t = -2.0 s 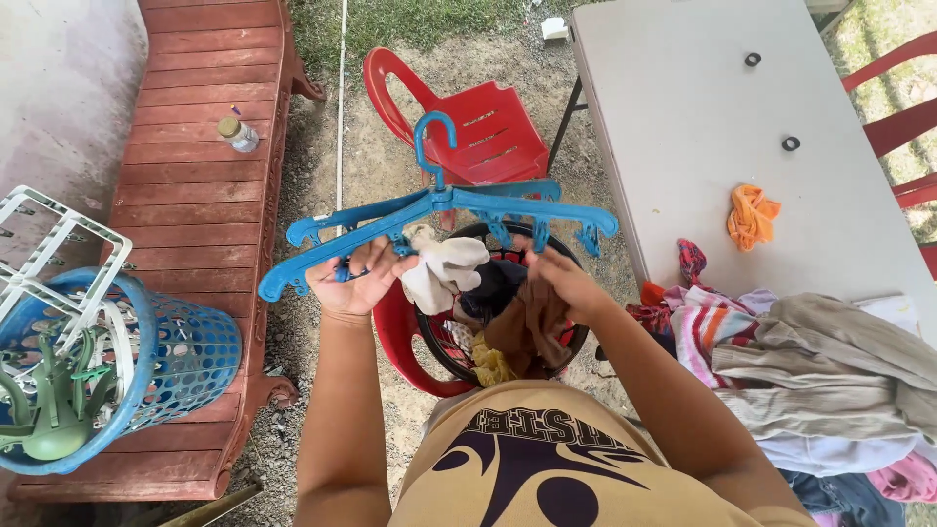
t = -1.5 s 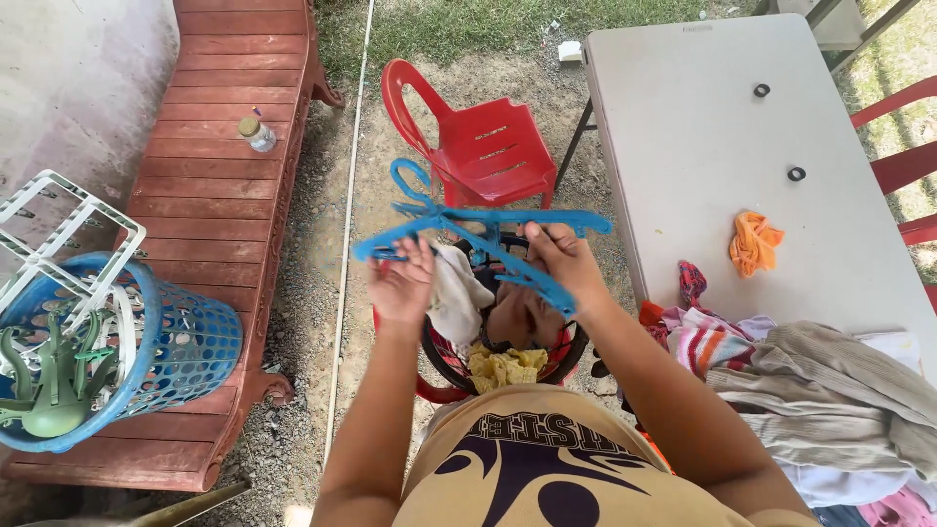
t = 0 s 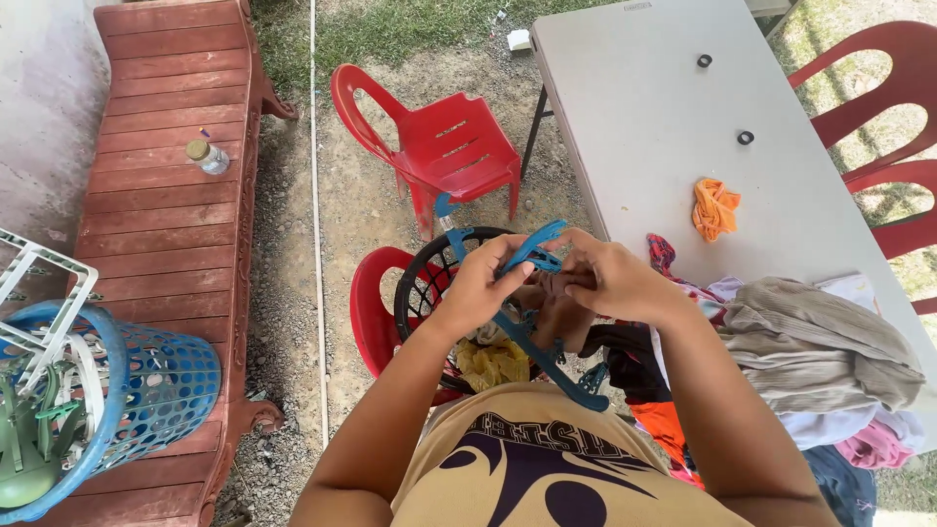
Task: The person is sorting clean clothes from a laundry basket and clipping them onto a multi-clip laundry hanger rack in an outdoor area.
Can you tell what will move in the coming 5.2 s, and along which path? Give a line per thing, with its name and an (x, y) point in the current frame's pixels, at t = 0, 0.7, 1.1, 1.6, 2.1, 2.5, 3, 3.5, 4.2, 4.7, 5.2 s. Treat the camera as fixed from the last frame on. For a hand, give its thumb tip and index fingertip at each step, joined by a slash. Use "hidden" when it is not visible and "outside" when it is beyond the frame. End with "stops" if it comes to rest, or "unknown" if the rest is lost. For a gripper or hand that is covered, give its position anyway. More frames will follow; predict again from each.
blue multi-clip hanger: (490, 285) (505, 298) (519, 278) (495, 265) (500, 269) (495, 265) (468, 278) (489, 266) (527, 268) (545, 289) (542, 289)
small orange garment: (714, 208) (714, 208) (714, 208) (714, 208) (655, 216) (552, 241) (524, 302) (515, 353) (561, 333) (578, 338) (570, 350)
small white garment: (490, 325) (456, 334) (495, 321) (488, 304) (484, 297) (483, 299) (466, 313) (454, 321) (496, 349) (518, 358) (503, 352)
small brown garment: (561, 315) (560, 324) (564, 287) (528, 262) (527, 250) (509, 233) (506, 257) (511, 265) hidden hidden hidden
left hand: (530, 265)/(537, 246) (535, 283)/(538, 259) (540, 284)/(534, 287) (520, 245)/(513, 255) (522, 247)/(524, 248) (504, 257)/(504, 241) (485, 263)/(485, 251) (486, 230)/(492, 209) (542, 282)/(542, 266) (566, 311)/(563, 282) (557, 302)/(553, 286)
right hand: (573, 289)/(547, 247) (547, 300)/(534, 253) (553, 260)/(539, 220) (643, 243)/(663, 232) (636, 231)/(653, 234) (572, 230)/(561, 241) (529, 298)/(515, 287) (518, 294)/(516, 306) (569, 313)/(559, 288) (574, 294)/(562, 292) (567, 307)/(547, 297)

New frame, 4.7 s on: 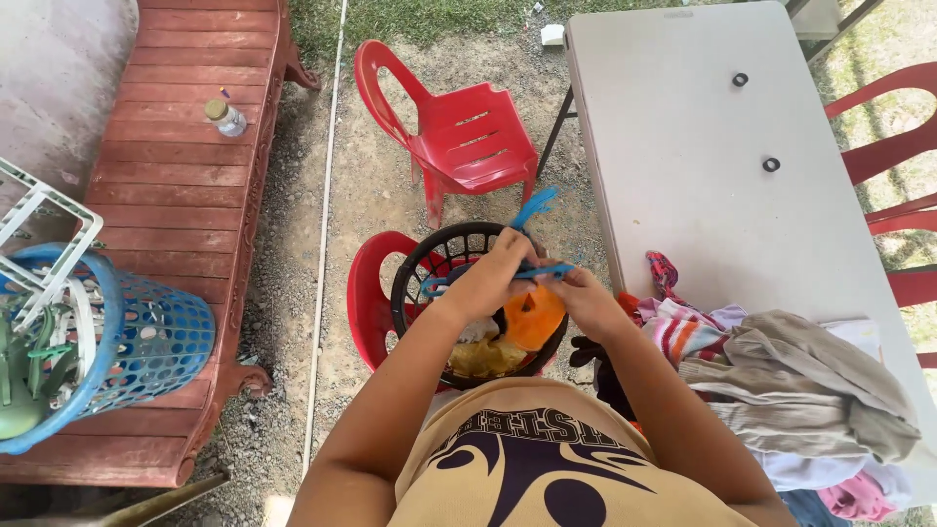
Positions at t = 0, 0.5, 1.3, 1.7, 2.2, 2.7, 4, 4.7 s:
blue multi-clip hanger: (515, 266) (511, 265) (494, 247) (492, 233) (507, 246) (486, 271) (629, 425) outside
small orange garment: (533, 315) (515, 322) (480, 297) (515, 291) (500, 297) (524, 316) (540, 457) outside
small white garment: (479, 329) (464, 321) (441, 308) (439, 305) hidden hidden (561, 314) (615, 484)
small brown garment: hidden hidden hidden (487, 286) hidden hidden (556, 387) outside
left hand: (531, 289)/(531, 259) (523, 279)/(522, 263) (493, 284)/(508, 253) (496, 252)/(493, 243) (513, 267)/(502, 257) (538, 280)/(519, 275) (541, 437)/(552, 430) (530, 522)/(582, 493)
right hand: (545, 276)/(535, 273) (533, 286)/(516, 275) (524, 268)/(513, 258) (523, 284)/(537, 256) (530, 292)/(550, 262) (566, 291)/(554, 272) (608, 428)/(622, 405) outside

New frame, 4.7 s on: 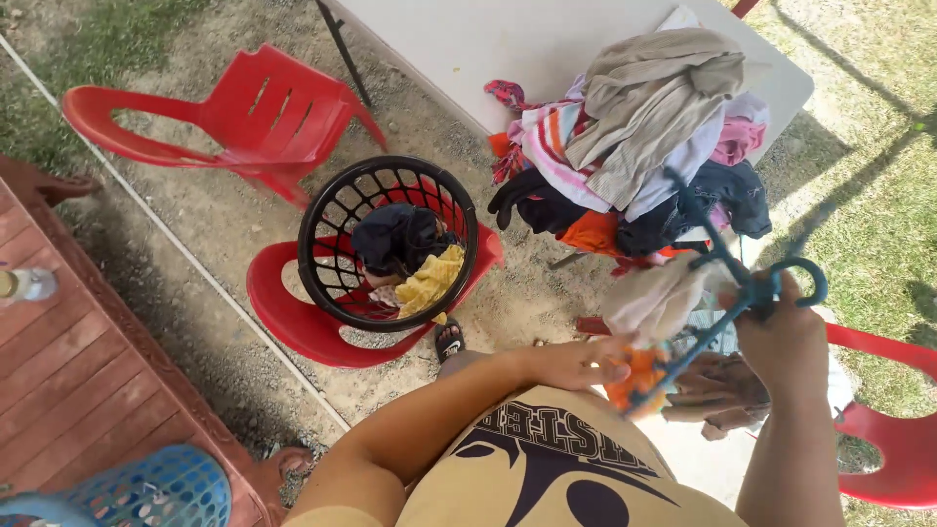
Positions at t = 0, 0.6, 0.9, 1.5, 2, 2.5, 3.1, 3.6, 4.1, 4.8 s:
blue multi-clip hanger: (750, 290) (644, 294) (623, 284) (597, 234) (581, 223) (548, 210) (541, 208) (503, 204) (439, 236) (445, 250)
small orange garment: (638, 381) (515, 288) (483, 286) (464, 222) (491, 239) (430, 233) (439, 240) (434, 249) (399, 268) (401, 291)
yellow striped garment: (430, 283) (430, 283) (423, 266) (333, 223) (265, 239) (324, 265) (333, 265) (315, 255) (293, 277) (224, 253)
small white garment: (654, 297) (593, 269) (539, 244) (535, 225) (528, 214) (487, 231) (496, 232) (480, 234) (454, 207) (463, 218)
small brown garment: (717, 392) (567, 349) (528, 341) (509, 297) (490, 307) (488, 303) (487, 312) (480, 308) (424, 329) (434, 342)
left hand: (623, 381)/(638, 325) (452, 289)/(443, 255) (411, 274)/(403, 267) (324, 240)/(335, 222) (246, 252)/(273, 234) (381, 263)/(363, 256) (380, 234)/(373, 212) (386, 215)/(392, 211) (359, 226)/(354, 204) (317, 252)/(253, 193)
right hand: (719, 300)/(751, 283) (620, 298)/(640, 287) (595, 284)/(612, 279) (572, 238)/(588, 233) (556, 228)/(573, 228) (528, 215)/(538, 221) (522, 217)/(531, 216) (494, 221)/(511, 216) (361, 245)/(360, 205) (376, 265)/(377, 257)

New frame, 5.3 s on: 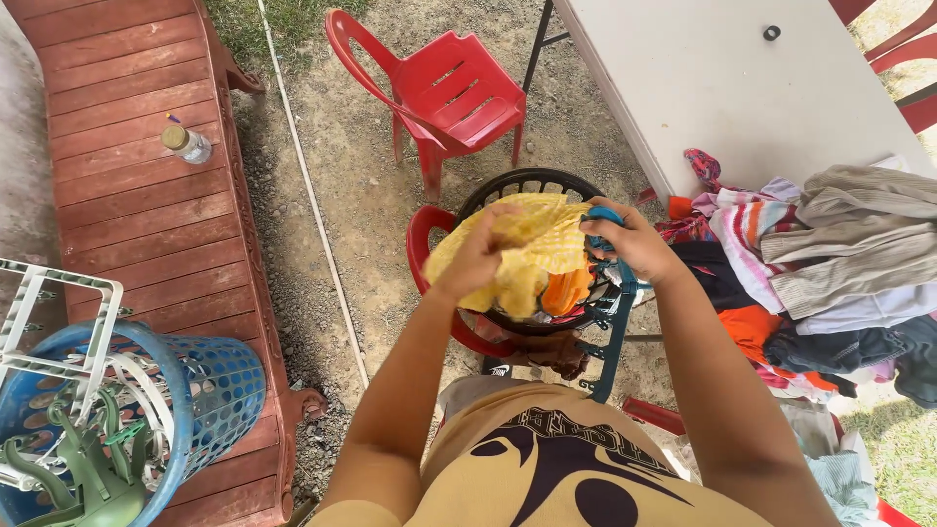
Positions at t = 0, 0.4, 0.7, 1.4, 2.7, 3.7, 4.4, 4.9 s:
blue multi-clip hanger: (619, 278) (609, 287) (608, 285) (604, 283) (614, 276) (618, 274) (609, 271) (595, 269)
small orange garment: (565, 290) (541, 281) (551, 299) hidden (574, 276) (557, 260) (546, 282) (547, 257)
yellow striped garment: (512, 249) (478, 217) (470, 236) (478, 266) (496, 290) (485, 287) stops
small brown garment: (550, 353) (544, 353) (550, 352) (527, 336) (541, 348) stops
left hand: (514, 255)/(519, 220) (504, 221)/(470, 152) (498, 214)/(448, 157) (547, 253)/(522, 245) (534, 250)/(531, 242) (523, 224)/(518, 217) (530, 237)/(531, 239) (522, 220)/(525, 223)
right hand: (585, 226)/(583, 207) (546, 269)/(533, 244) (538, 274)/(526, 248) (545, 241)/(537, 223) (553, 245)/(551, 238) (548, 226)/(558, 223) (535, 240)/(536, 219) (564, 257)/(564, 226)

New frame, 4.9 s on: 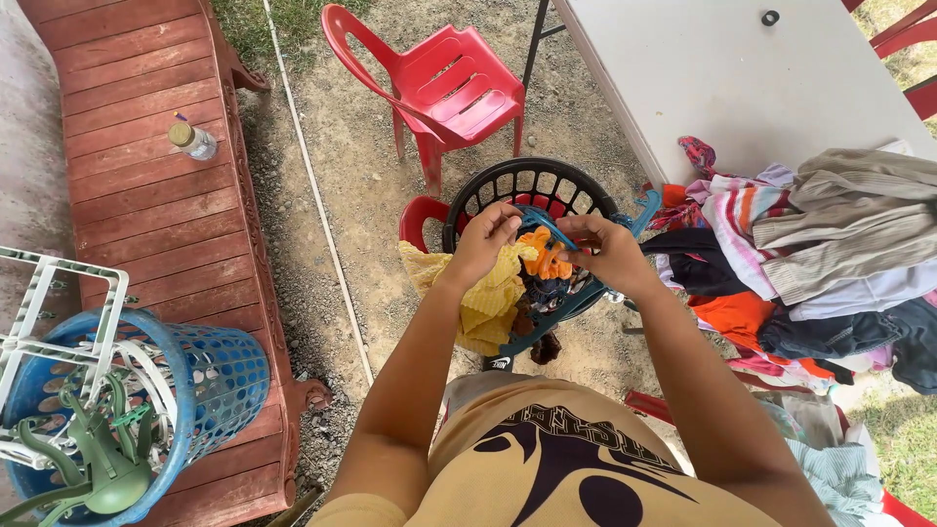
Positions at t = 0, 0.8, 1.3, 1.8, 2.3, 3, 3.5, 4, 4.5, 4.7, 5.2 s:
blue multi-clip hanger: (593, 266) (578, 255) (617, 290) (614, 294) (608, 302) (598, 294) (602, 292) (595, 309) (727, 366) (884, 473) outside
small orange garment: (545, 255) (547, 242) (617, 224) (618, 244) hidden hidden hidden (594, 259) (708, 323) (867, 433) outside
yellow striped garment: (480, 293) (481, 288) (504, 299) (506, 289) (536, 278) (533, 276) (536, 276) (538, 290) (613, 305) (717, 343) outside
small white garment: hidden hidden (591, 351) hidden hidden hidden hidden hidden hidden hidden outside
small brown garment: (539, 340) (543, 313) (540, 339) (543, 327) hidden hidden hidden hidden hidden (780, 416) outside
left hand: (518, 219)/(522, 222) (512, 236)/(510, 219) (560, 291)/(555, 287) (549, 287)/(541, 253) (533, 249)/(547, 247) (565, 285)/(561, 269) (579, 291)/(575, 274) (568, 274)/(568, 272) (642, 340)/(650, 305) (678, 388)/(695, 352) (843, 487)/(848, 472)
right hand: (561, 255)/(561, 224) (562, 281)/(555, 266) (581, 257)/(573, 256) (565, 270)/(578, 277) (584, 261)/(575, 251) (591, 264)/(582, 243) (588, 272)/(580, 251) (649, 314)/(628, 282) (703, 373)/(723, 354) (858, 480)/(888, 456) outside

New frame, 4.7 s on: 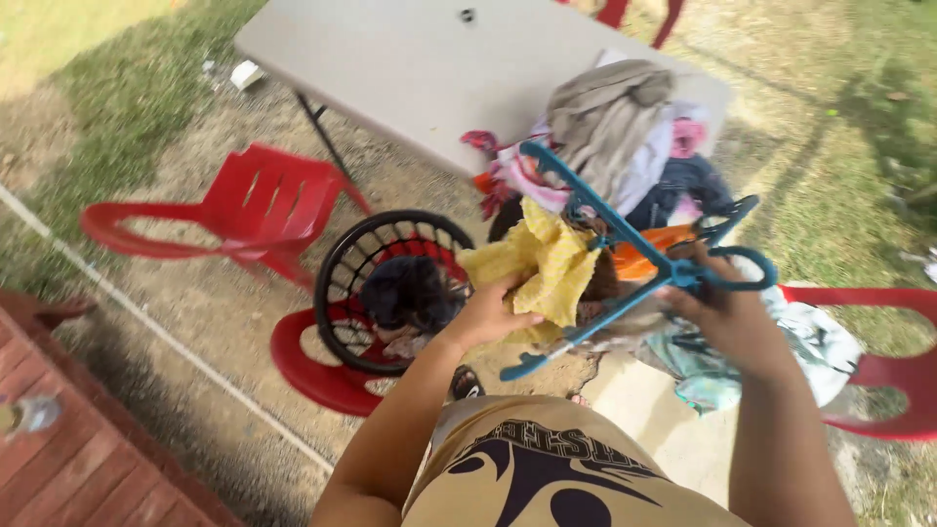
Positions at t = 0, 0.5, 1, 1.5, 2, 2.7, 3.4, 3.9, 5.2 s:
blue multi-clip hanger: (671, 272) (890, 325) (855, 331) outside outside outside hidden hidden hidden
small orange garment: (644, 255) outside (887, 363) outside outside outside outside hidden hidden
yellow striped garment: (537, 266) (768, 304) (788, 328) (838, 404) outside outside outside hidden hidden
small white garment: hidden (866, 393) (771, 413) (837, 500) outside outside outside hidden hidden
small brown garment: (597, 285) (777, 247) (753, 273) (815, 350) outside hidden hidden hidden hidden
left hand: (537, 320)/(533, 284) (662, 301)/(663, 287) (761, 351)/(743, 353) (834, 466)/(807, 461) outside outside unknown
right hand: (662, 289)/(666, 259) (865, 344)/(898, 327) (924, 383)/(936, 349) outside outside outside unknown

